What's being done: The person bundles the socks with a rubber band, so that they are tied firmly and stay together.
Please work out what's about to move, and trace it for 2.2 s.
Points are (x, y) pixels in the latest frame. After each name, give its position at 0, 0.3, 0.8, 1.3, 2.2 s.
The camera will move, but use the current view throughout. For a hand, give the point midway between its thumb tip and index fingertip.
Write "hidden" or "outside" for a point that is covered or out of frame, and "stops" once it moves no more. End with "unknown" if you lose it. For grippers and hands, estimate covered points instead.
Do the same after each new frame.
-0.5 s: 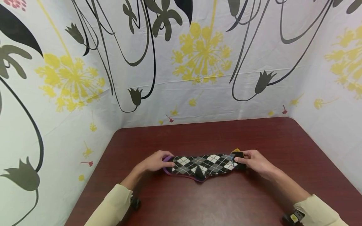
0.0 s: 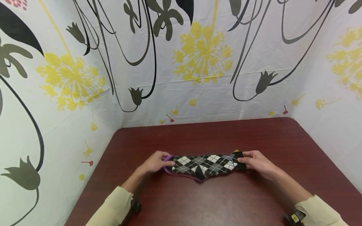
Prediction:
left hand: (179, 161) (178, 162) (178, 162) (177, 162) (177, 153)
right hand: (242, 158) (242, 158) (242, 158) (242, 158) (243, 150)

